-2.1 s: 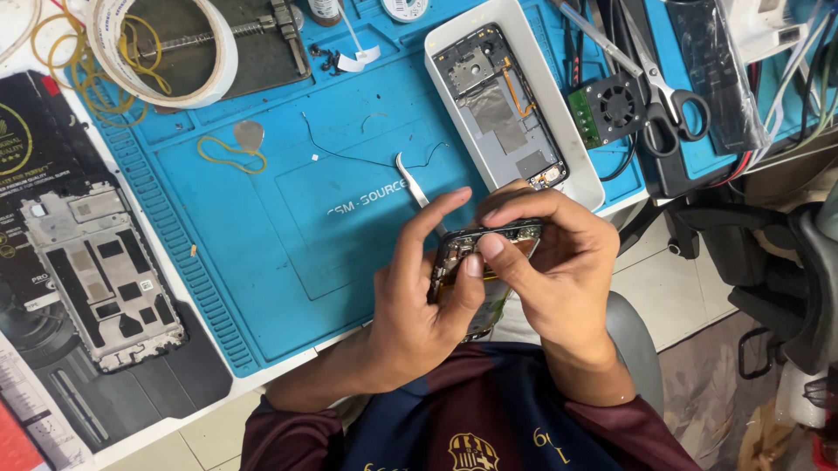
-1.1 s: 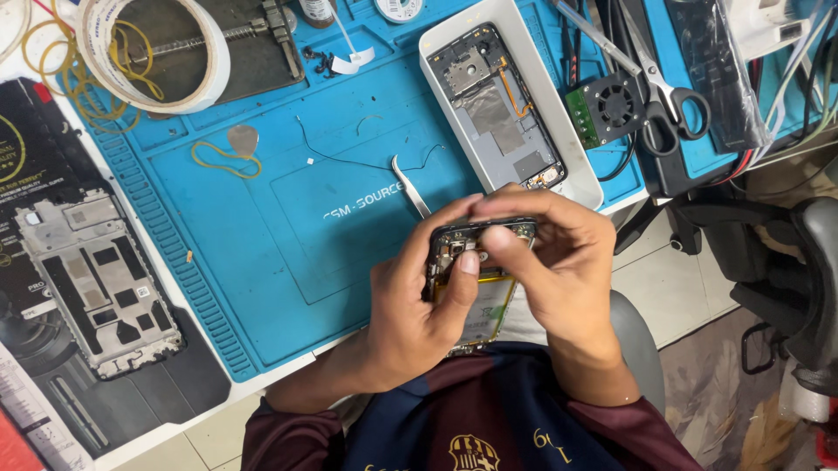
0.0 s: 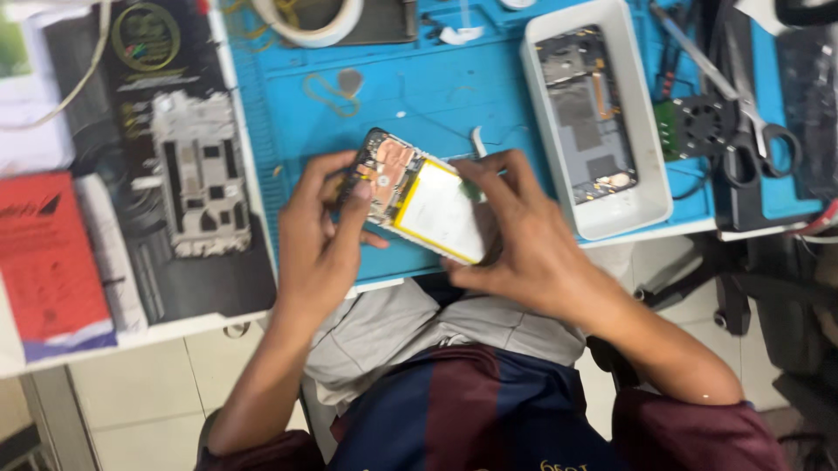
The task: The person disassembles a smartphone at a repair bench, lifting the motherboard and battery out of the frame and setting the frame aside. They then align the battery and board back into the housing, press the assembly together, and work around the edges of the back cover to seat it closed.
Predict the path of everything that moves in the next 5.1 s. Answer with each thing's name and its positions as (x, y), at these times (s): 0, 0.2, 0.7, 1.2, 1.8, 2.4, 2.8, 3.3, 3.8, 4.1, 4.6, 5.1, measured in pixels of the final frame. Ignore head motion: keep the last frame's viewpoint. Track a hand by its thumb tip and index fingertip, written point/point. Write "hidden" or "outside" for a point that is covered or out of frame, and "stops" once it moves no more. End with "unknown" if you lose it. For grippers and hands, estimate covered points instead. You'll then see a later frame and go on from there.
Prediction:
open phone body with yellow-edged battery: (426, 199) (420, 208) (400, 212) (392, 218) (397, 213) (395, 208) (393, 209) (397, 204) (405, 196) (411, 201) (399, 202) (409, 201)
left hand: (362, 184)/(363, 159) (339, 196)/(340, 192) (341, 266)/(352, 207) (328, 268)/(343, 220) (319, 254)/(355, 217) (314, 235)/(356, 200) (324, 244)/(348, 207) (319, 238)/(352, 204) (339, 239)/(357, 192) (360, 257)/(354, 164) (348, 256)/(347, 194) (337, 244)/(365, 197)
right hand: (453, 268)/(456, 165) (462, 268)/(435, 166) (453, 260)/(407, 167) (438, 265)/(392, 172) (436, 255)/(404, 154) (437, 252)/(407, 148) (433, 251)/(406, 147) (444, 244)/(437, 136) (471, 234)/(478, 135) (470, 240)/(481, 154) (467, 249)/(498, 168) (486, 224)/(506, 159)

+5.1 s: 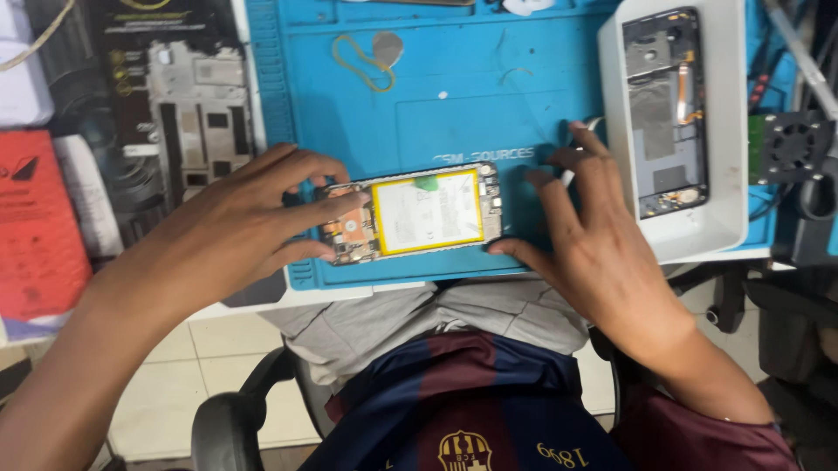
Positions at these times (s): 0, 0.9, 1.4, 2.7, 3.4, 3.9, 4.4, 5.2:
open phone body with yellow-edged battery: (410, 212) (382, 229) stops
black phone midframe: (665, 113) (665, 113) (665, 113) (665, 113) (644, 127) (674, 108) (732, 85) (713, 77)
left hand: (320, 262)/(357, 209) (310, 323)/(293, 203) (300, 307)/(271, 206) (324, 298)/(279, 191) (607, 139)/(642, 58) (701, 57)/outside outside/(714, 4) (812, 64)/outside
right hand: (497, 251)/(530, 177) (675, 104)/(694, 69) (674, 78)/(667, 63) (687, 28)/(687, 1) outside outside outside (822, 247)/(829, 110)

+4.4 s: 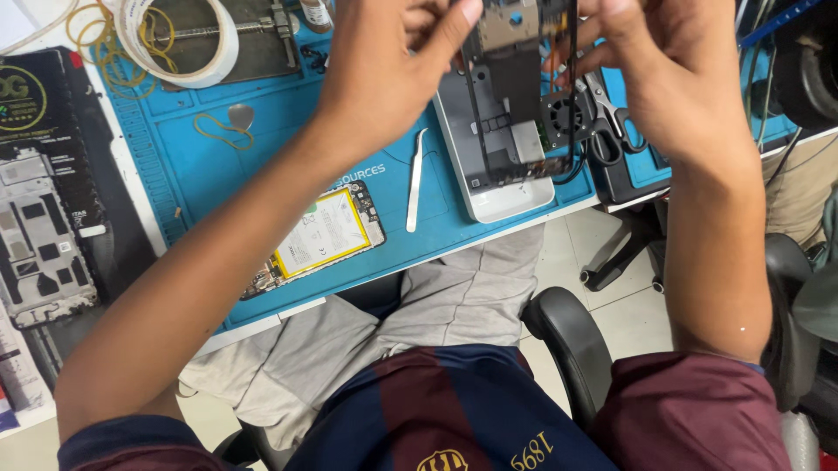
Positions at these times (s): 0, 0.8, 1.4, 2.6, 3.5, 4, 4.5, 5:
black phone midframe: (521, 81) (501, 77) (358, 175) (224, 232) (212, 235) (196, 244) (195, 237) (182, 238)
small cooling fan with green circuit board: (563, 119) (563, 119) (581, 117) outside (721, 209) (560, 114) stops
white tape dispenser: (685, 36) (685, 36) (685, 36) (685, 36) (685, 36) (685, 36) (685, 36) (705, 62)
left hand: (479, 3)/(459, 28) (467, 38)/outside (338, 225)/(308, 103) (240, 254)/(166, 171) (214, 265)/(154, 191) (197, 281)/(114, 204) (192, 273)/(114, 200) (181, 277)/(102, 209)
right hand: outside/(585, 8) (563, 150)/(543, 74) (566, 161)/(567, 79) outside (720, 247)/(771, 173) (571, 150)/(562, 77) (686, 51)/(723, 44) (705, 96)/(765, 73)

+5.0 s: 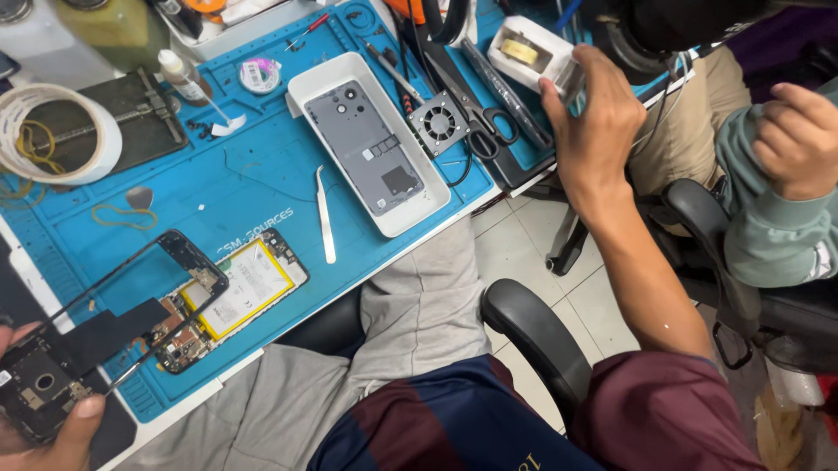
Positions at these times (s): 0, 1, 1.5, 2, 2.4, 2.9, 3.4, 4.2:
black phone midframe: (107, 335) (150, 348) (189, 340) (192, 333) (158, 343) (191, 325) (200, 311) (208, 312)
white tape dispenser: (534, 56) (732, 146) hidden hidden hidden hidden hidden hidden
left hand: (109, 374)/(9, 328) (150, 406)/(45, 360) (212, 421)/(84, 349) (208, 415)/(93, 320) (177, 426)/outside (237, 378)/(211, 381) (225, 372)/(214, 370) (222, 369)/(217, 373)
right hand: (549, 83)/(582, 54) (758, 149)/(773, 157) (429, 264)/(442, 235) (290, 324)/(208, 242) (271, 325)/(175, 243) (285, 317)/(203, 232) (293, 309)/(216, 216) (304, 309)/(227, 216)

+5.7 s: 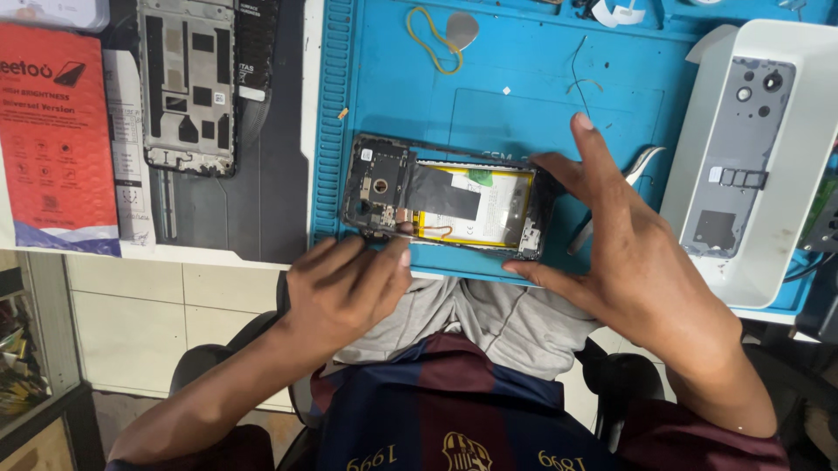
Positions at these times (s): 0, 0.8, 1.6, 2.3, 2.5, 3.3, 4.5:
open phone body with yellow-edged battery: (452, 203) (452, 203) (452, 203) (452, 203) (452, 203) (416, 191) (456, 181)
black phone midframe: (445, 196) (451, 196) (453, 213) (399, 316) (391, 367) (402, 337) (456, 188)
left hand: (399, 252)/(404, 231) (382, 263)/(404, 226) (367, 279)/(389, 251) (349, 342)/(343, 255) (346, 370)/(337, 277) (365, 368)/(347, 300) (352, 218)/(355, 187)
right hand: (513, 275)/(593, 121) (514, 277)/(616, 127) (515, 276)/(604, 135) (468, 353)/(482, 254) (452, 404)/(453, 314) (471, 360)/(467, 304) (556, 229)/(579, 204)

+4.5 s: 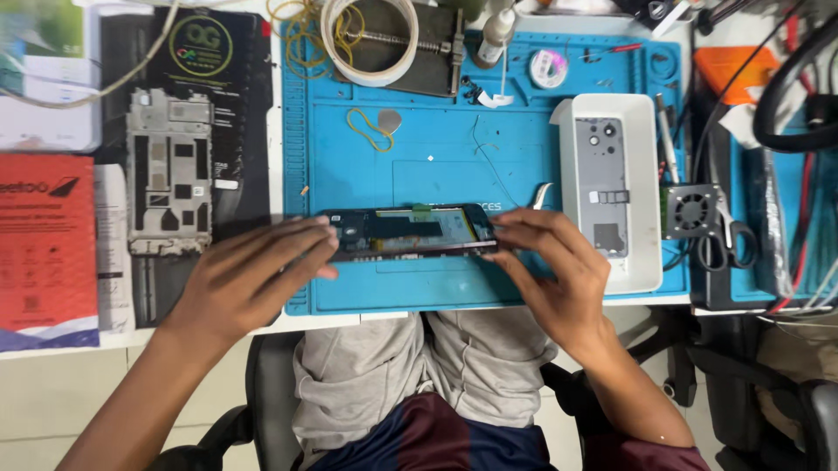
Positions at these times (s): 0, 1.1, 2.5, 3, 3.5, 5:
open phone body with yellow-edged battery: (411, 235) (421, 256) (404, 262) (393, 265) (386, 263) (407, 274)
black phone midframe: (411, 230) (409, 218) (406, 224) (400, 228) (389, 235) (416, 256)
left hand: (330, 268)/(332, 239) (344, 256)/(327, 219) (447, 270)/(463, 248) (442, 282)/(458, 274) (432, 295)/(445, 283) (448, 317)/(460, 315)
right hand: (494, 252)/(505, 228) (490, 253)/(507, 238) (491, 265)/(507, 259) (496, 273)/(475, 247) (490, 294)/(479, 273) (600, 224)/(602, 205)

